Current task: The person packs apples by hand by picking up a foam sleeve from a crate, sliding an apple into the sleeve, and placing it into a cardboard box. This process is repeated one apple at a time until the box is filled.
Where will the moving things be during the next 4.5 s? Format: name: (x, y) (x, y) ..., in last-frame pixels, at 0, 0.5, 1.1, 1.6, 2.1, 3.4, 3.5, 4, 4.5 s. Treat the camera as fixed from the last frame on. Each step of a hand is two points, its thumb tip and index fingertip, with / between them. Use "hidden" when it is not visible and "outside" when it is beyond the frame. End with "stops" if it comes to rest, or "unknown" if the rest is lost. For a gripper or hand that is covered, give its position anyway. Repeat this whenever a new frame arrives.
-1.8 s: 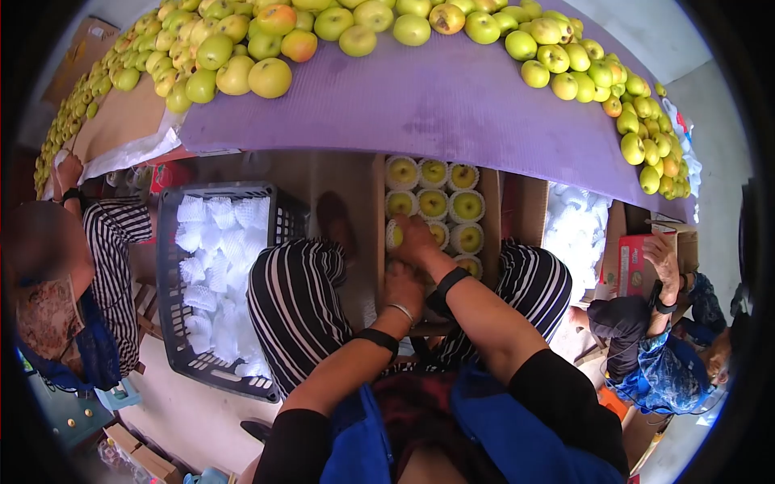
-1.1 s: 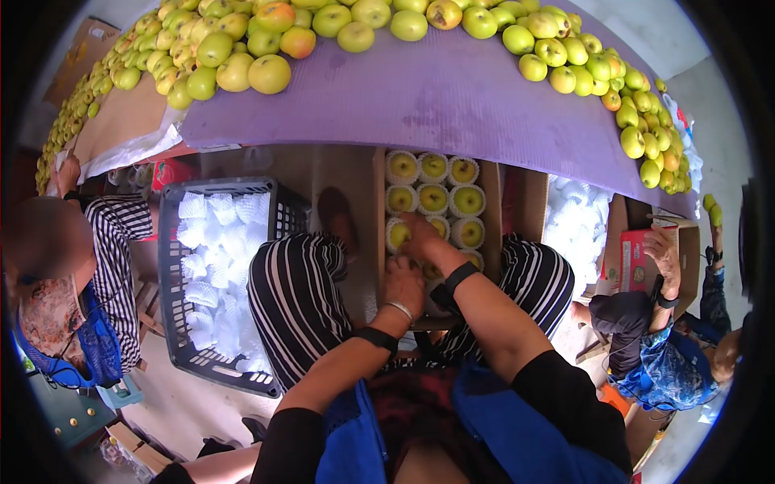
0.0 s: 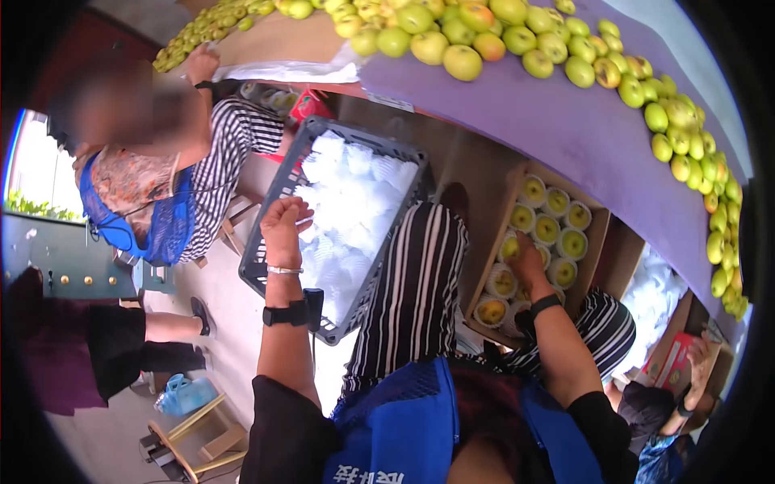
white foam net sleeve: hidden hidden hidden hidden (350, 187) (530, 267) (530, 271) (534, 276) (548, 275)
left hand: (295, 206)/(301, 200) (333, 222)/(335, 220) (333, 217)/(331, 214) (359, 201)/(352, 176) (369, 205)/(371, 195) (528, 273)/(527, 254) (530, 279)/(530, 261) (515, 267)/(507, 263) (533, 298)/(526, 287)
right hand: (506, 261)/(518, 232) (515, 257)/(533, 231) (530, 252)/(546, 230) (533, 252)/(542, 237) (536, 256)/(542, 241) (531, 287)/(541, 272) (529, 288)/(541, 276) (560, 277)/(566, 281) (564, 273)/(567, 268)

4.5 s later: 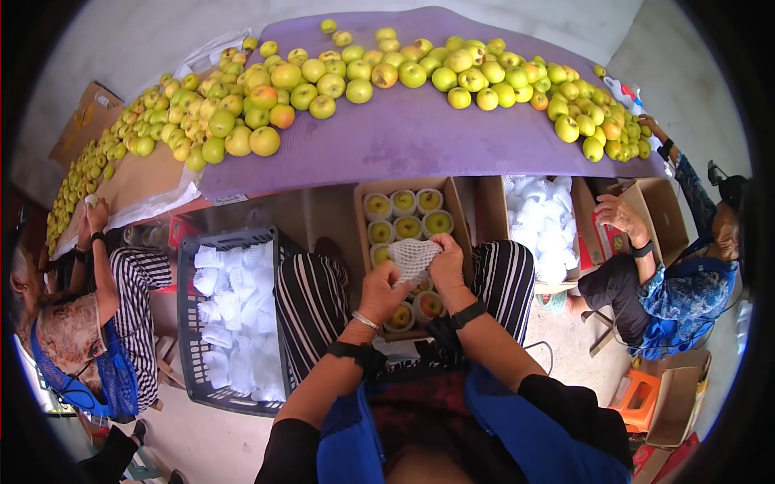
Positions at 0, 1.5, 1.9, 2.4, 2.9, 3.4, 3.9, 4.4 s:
white foam net sleeve: (412, 258) (385, 268) (381, 278) (382, 276) (383, 274) (384, 271) (387, 269) (391, 264)
left hand: (407, 281)/(395, 277) (389, 259)/(385, 250) (375, 252)/(379, 255) (422, 281)/(418, 296) (415, 273)/(411, 290) (387, 265)/(381, 258) (378, 260)/(381, 260) (384, 260)/(379, 257)
right hand: (429, 248)/(429, 242) (387, 301)/(381, 293) (377, 303)/(376, 293) (385, 291)/(392, 289) (384, 286)/(391, 285) (389, 283)/(397, 274) (394, 272)/(394, 266) (398, 260)/(398, 254)

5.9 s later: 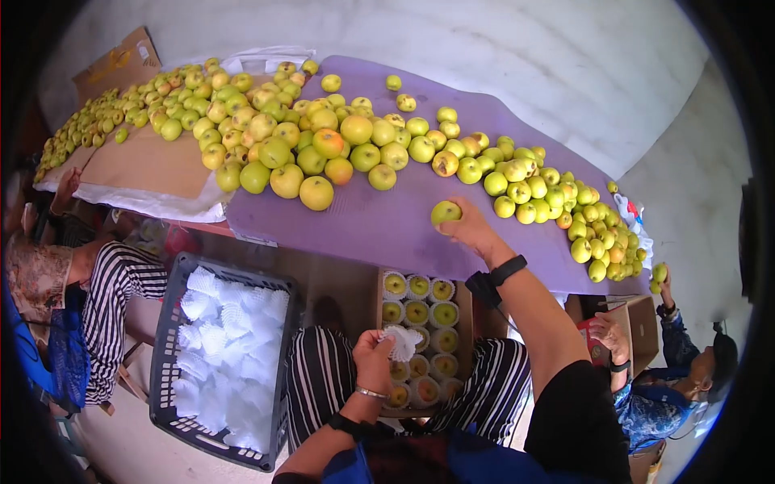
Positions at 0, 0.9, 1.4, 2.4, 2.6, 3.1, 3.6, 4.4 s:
white foam net sleeve: (401, 342) (404, 351) (414, 351) (413, 350) (420, 353) (428, 351) (431, 348) (437, 358)
green apple: (446, 215) (435, 357) (426, 343) (407, 352) (412, 352) (412, 351) (413, 349) (421, 355)
left hand: (391, 336)/(387, 335) (397, 345)/(393, 343) (413, 360)/(409, 357) (413, 355)/(405, 345) (418, 357)/(409, 345) (414, 356)/(410, 340) (414, 353)/(411, 341) (419, 353)/(420, 342)
right hand: (439, 227)/(442, 208) (456, 377)/(439, 351) (439, 360)/(431, 341) (434, 371)/(442, 342) (440, 360)/(439, 349) (446, 360)/(442, 354) (456, 346)/(463, 333) (458, 352)/(461, 347)

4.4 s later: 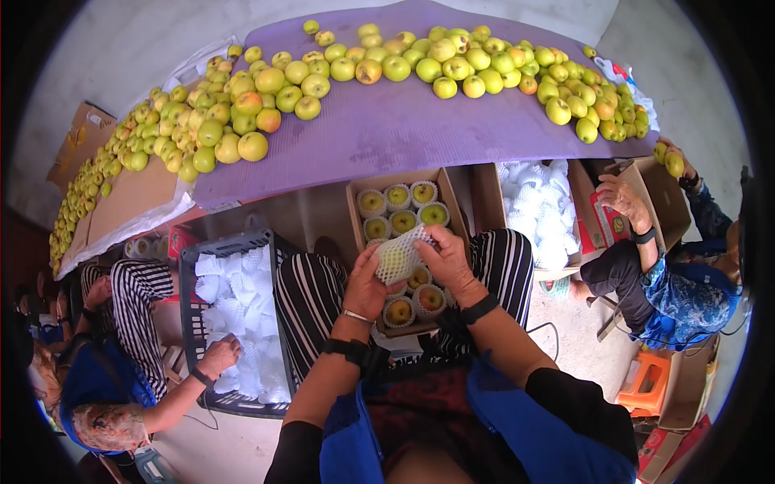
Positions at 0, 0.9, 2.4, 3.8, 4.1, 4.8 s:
white foam net sleeve: (398, 257) (379, 247) (395, 268) (411, 209) (395, 211) (371, 228)
green apple: (394, 260) (385, 247) (395, 259) (419, 202) (401, 205) (372, 224)
left hand: (377, 256)/(381, 244) (367, 260)/(377, 242) (369, 253)/(388, 243) (344, 244)/(352, 243) (403, 262)/(400, 253) (404, 277)/(400, 262)
right hand: (417, 244)/(420, 239) (384, 280)/(378, 269) (413, 241)/(408, 243) (409, 217)/(418, 184) (391, 217)/(406, 189) (371, 236)/(372, 209)

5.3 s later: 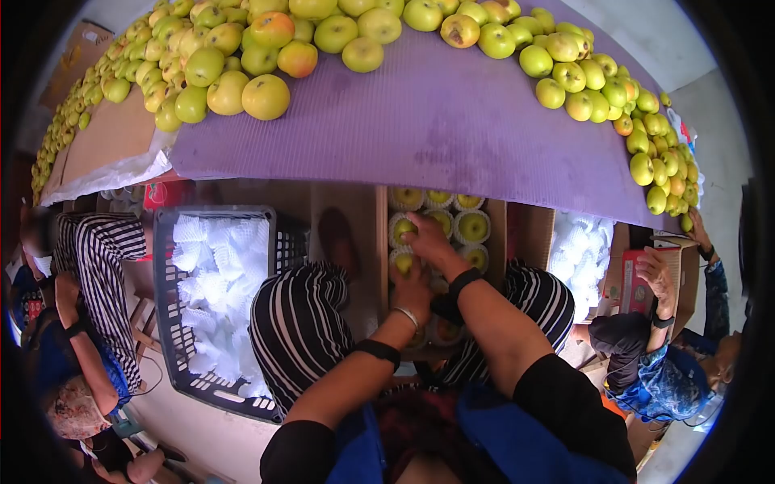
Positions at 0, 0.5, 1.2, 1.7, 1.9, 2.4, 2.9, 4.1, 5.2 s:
white foam net sleeve: hidden hidden (193, 376) (193, 376) (190, 374) (200, 415) (449, 350) (483, 315) (462, 328)
left hand: (428, 302)/(429, 281) (434, 300)/(436, 283) (205, 330)/(212, 318) (218, 335)/(211, 336) (198, 355)/(201, 354) (202, 354)/(177, 329) (420, 325)/(422, 304) (433, 313)/(426, 307) (440, 324)/(439, 308)
right hand: (404, 237)/(409, 214) (421, 225)/(426, 205) (469, 281)/(471, 287) (470, 268)/(473, 272) (471, 265)/(474, 265) (450, 354)/(443, 350) (462, 319)/(462, 301) (490, 296)/(499, 289) (449, 313)/(456, 305)

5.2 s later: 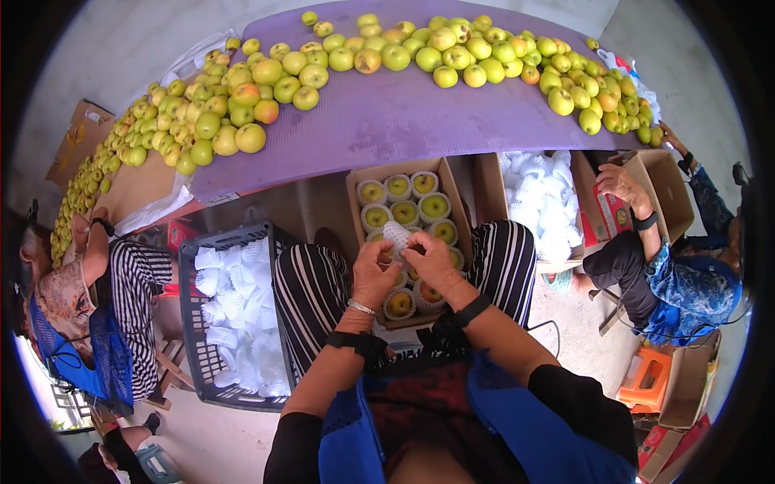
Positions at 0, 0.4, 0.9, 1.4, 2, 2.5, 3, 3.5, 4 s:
white foam net sleeve: (396, 238) (399, 248) (391, 255) (388, 243) (382, 243) (383, 230) (386, 239) (384, 237) (386, 252)
left hand: (397, 261)/(390, 246) (401, 264)/(400, 256) (371, 252)/(372, 248) (364, 243)/(367, 236) (370, 245)/(368, 242) (369, 247)/(366, 242) (366, 240)/(367, 233) (379, 249)/(378, 239) (386, 254)/(377, 251)
right hand: (404, 253)/(409, 247) (405, 257)/(408, 258) (415, 246)/(418, 250) (403, 256)/(399, 247) (397, 251)/(394, 248) (411, 241)/(413, 235) (411, 237)/(408, 240) (399, 253)/(401, 243) (401, 261)/(407, 223)

